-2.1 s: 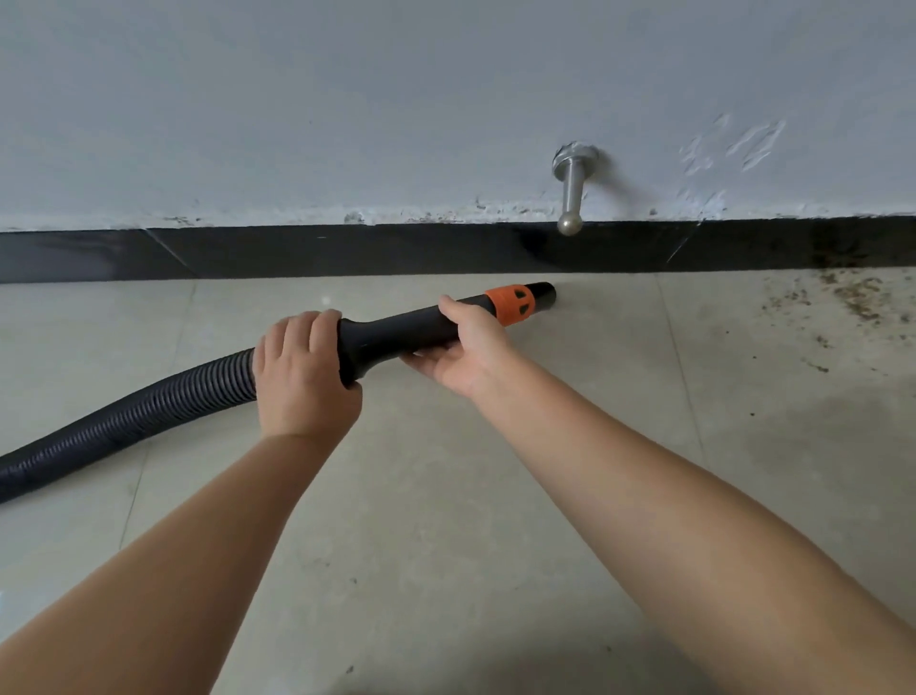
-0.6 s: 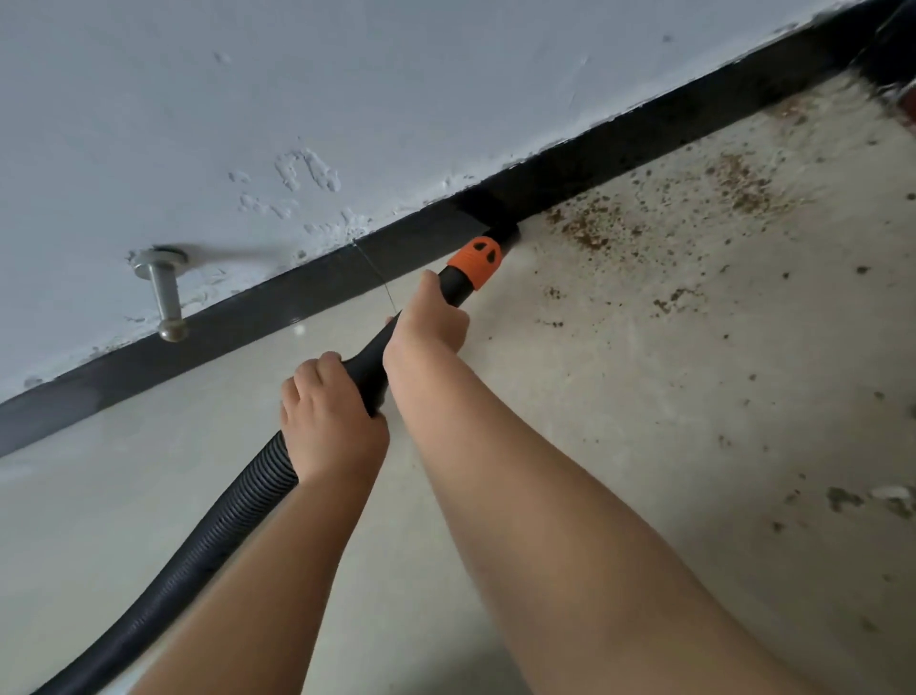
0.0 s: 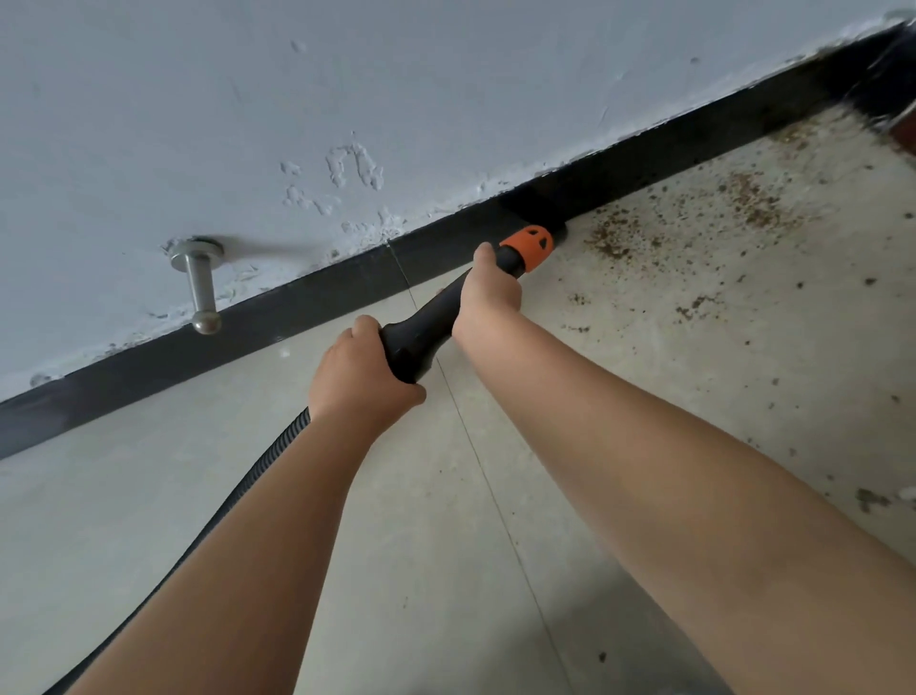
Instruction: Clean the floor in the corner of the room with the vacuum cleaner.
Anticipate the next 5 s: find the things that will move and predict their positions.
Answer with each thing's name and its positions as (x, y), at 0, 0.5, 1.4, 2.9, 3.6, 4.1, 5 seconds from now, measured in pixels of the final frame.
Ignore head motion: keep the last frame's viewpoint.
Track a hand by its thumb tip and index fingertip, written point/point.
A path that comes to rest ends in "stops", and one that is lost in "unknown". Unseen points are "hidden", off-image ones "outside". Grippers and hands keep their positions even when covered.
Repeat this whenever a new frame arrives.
black vacuum hose with orange-collared nozzle: (415, 338) (341, 361) (151, 490) (384, 372) (372, 363) (344, 406) (351, 374)
left hand: (411, 382)/(380, 349) (325, 409)/(291, 373) (125, 578)/(84, 527) (356, 414)/(341, 375) (356, 424)/(332, 377) (309, 467)/(309, 421) (323, 414)/(304, 372)
right hand: (476, 251)/(477, 283) (390, 279)/(402, 310) (171, 418)/(207, 427) (422, 309)/(431, 339) (426, 295)/(441, 329) (400, 344)/(417, 371) (403, 308)/(417, 341)

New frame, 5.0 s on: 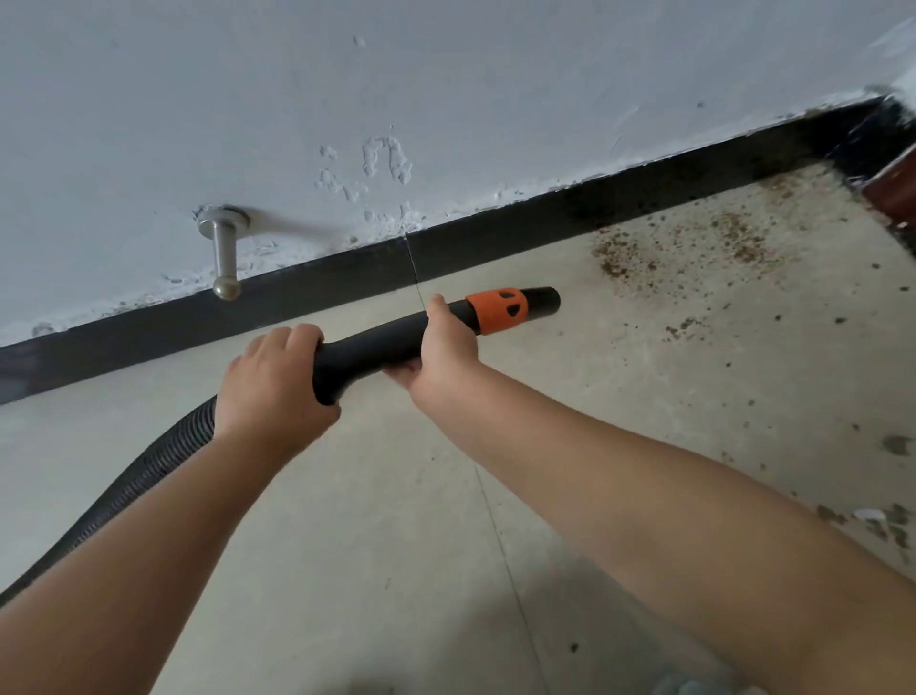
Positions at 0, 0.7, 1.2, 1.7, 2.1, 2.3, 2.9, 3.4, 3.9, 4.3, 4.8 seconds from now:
black vacuum hose with orange-collared nozzle: (361, 353) (386, 374) (321, 392) (262, 447) (309, 440) (303, 450) (203, 530) (362, 433) (481, 398) (580, 398) (599, 379)
left hand: (331, 388)/(317, 345) (346, 434)/(342, 376) (277, 443)/(273, 395) (195, 480)/(207, 433) (242, 481)/(267, 431) (231, 511)/(254, 453) (104, 584)/(146, 543) (333, 491)/(330, 449) (453, 447)/(453, 402) (562, 435)/(542, 395) (598, 411)/(570, 380)
right hand: (418, 294)/(425, 330) (456, 317)/(447, 343) (373, 342)/(385, 360) (325, 403)/(326, 420) (373, 402)/(369, 418) (360, 407)/(358, 421) (251, 488)/(248, 502) (425, 371)/(430, 392) (547, 334)/(545, 361) (624, 330)/(623, 359) (630, 308)/(636, 329)

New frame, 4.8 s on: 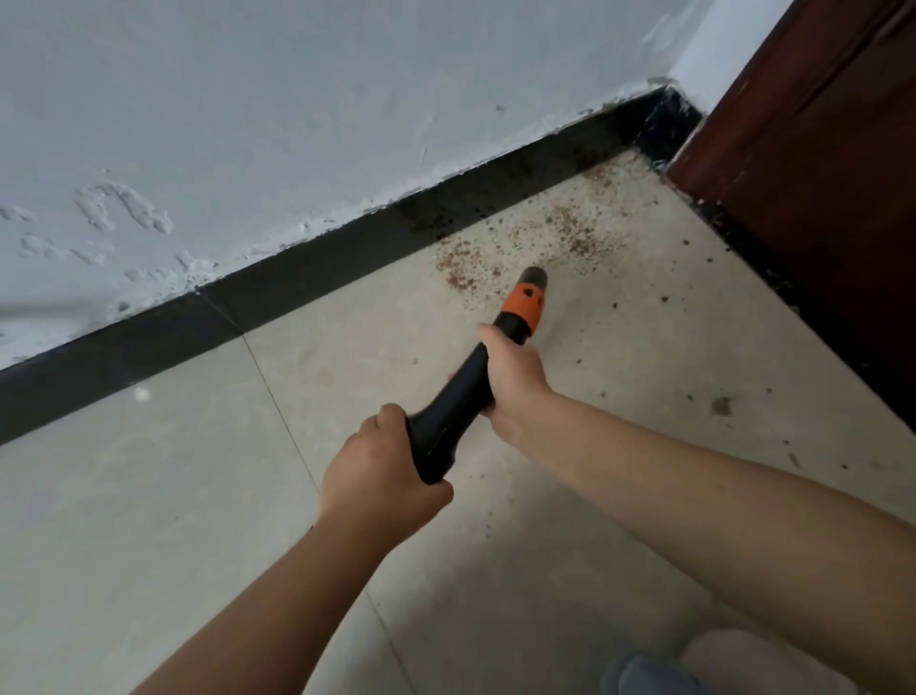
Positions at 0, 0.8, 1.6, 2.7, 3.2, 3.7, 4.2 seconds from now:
black vacuum hose with orange-collared nozzle: (449, 413) (391, 414) (357, 440) (362, 412) (422, 359) (301, 430) (353, 392)
left hand: (448, 453)/(412, 427) (387, 457)/(360, 422) (354, 485)/(330, 447) (362, 454)/(327, 420) (426, 395)/(388, 370) (309, 477)/(275, 428) (356, 433)/(314, 405)
right hand: (470, 330)/(486, 345) (419, 341)/(445, 359) (386, 366)/(408, 378) (381, 339)/(400, 349) (431, 290)/(447, 306) (322, 352)/(353, 357) (363, 323)/(384, 333)

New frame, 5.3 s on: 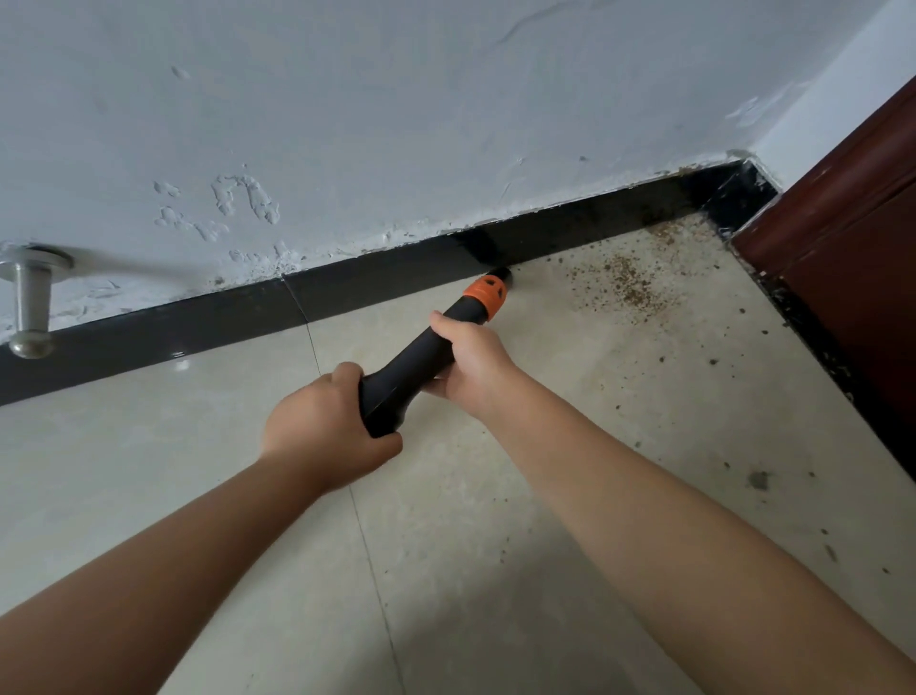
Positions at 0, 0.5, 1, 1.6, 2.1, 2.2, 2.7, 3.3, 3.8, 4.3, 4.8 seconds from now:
black vacuum hose with orange-collared nozzle: (396, 383) (480, 349) (314, 403) (457, 355) (522, 312) (537, 309) (592, 300) (623, 275) (632, 266) (649, 287) (680, 321)
left hand: (394, 416)/(363, 385) (481, 379)/(447, 354) (316, 444)/(287, 398) (460, 382)/(428, 352) (521, 347)/(489, 314) (536, 343)/(505, 310) (588, 333)/(554, 305) (623, 308)/(594, 279) (629, 302)/(607, 273) (648, 322)/(627, 291) (678, 356)/(655, 317)
right hand: (421, 316)/(430, 330) (500, 284)/(503, 302) (347, 329)/(366, 344) (482, 292)/(488, 309) (558, 250)/(558, 270) (571, 245)/(571, 268) (615, 247)/(604, 266) (640, 223)/(648, 244) (653, 216)/(659, 238) (673, 237)/(678, 259) (703, 270)/(705, 296)

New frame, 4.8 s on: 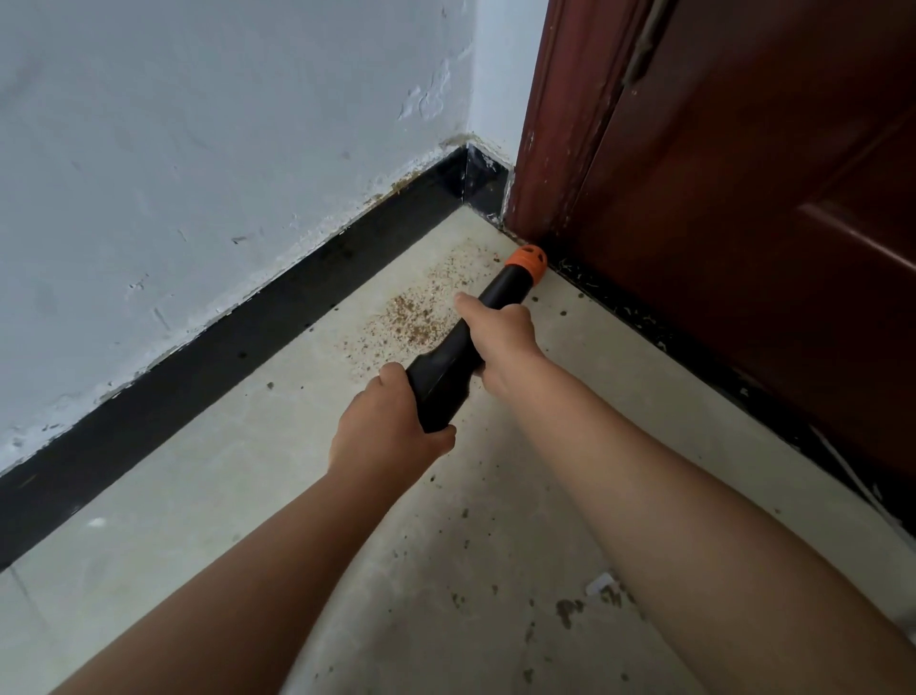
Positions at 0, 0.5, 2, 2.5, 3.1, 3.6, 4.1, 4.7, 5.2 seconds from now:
black vacuum hose with orange-collared nozzle: (449, 364) (489, 393) (507, 478) (311, 540) (395, 484) (500, 494) (347, 528) (251, 550) (45, 618)
left hand: (451, 415)/(413, 379) (483, 443)/(447, 404) (488, 537)/(463, 485) (289, 617)/(255, 560) (386, 549)/(345, 501) (476, 563)/(456, 501) (287, 613)/(308, 538) (196, 653)/(203, 570) outside
right hand: (452, 297)/(480, 312) (499, 326)/(518, 338) (530, 408)/(550, 422) (339, 457)/(386, 459) (408, 408)/(434, 410) (532, 428)/(552, 445) (387, 475)/(413, 481) (278, 486)/(322, 476) (62, 568)/(163, 539)

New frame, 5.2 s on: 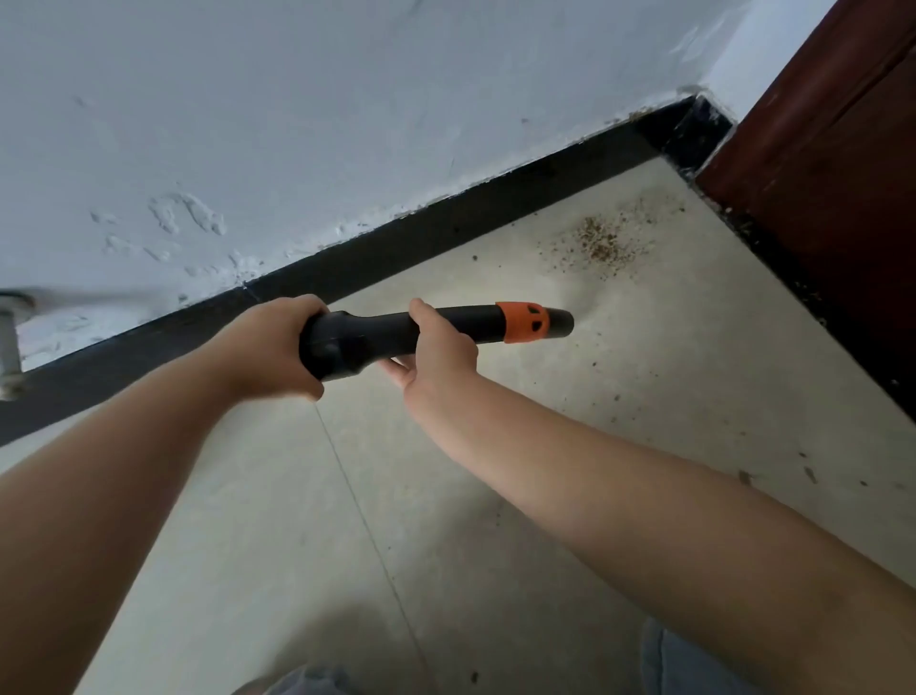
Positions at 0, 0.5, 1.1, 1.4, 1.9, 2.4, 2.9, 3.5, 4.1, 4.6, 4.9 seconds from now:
black vacuum hose with orange-collared nozzle: (366, 338) (451, 368) (516, 352) (569, 324) (624, 294) (562, 276) (357, 286) (340, 318) (419, 287) (327, 343) (343, 340)
left hand: (314, 385)/(336, 332) (412, 414)/(416, 364) (503, 397)/(482, 357) (561, 366)/(537, 326) (623, 335)/(592, 300) (557, 310)/(538, 277) (332, 330)/(308, 278) (322, 357)/(291, 319) (408, 323)/(378, 276) (310, 388)/(282, 339) (326, 384)/(298, 333)
right hand: (396, 304)/(426, 323) (472, 333)/(486, 345) (537, 293)/(542, 309) (593, 266)/(590, 286) (644, 236)/(640, 257) (596, 215)/(602, 237) (383, 231)/(408, 253) (360, 267)/(387, 284) (441, 228)/(457, 245) (356, 287)/(384, 304) (372, 285)/(399, 305)

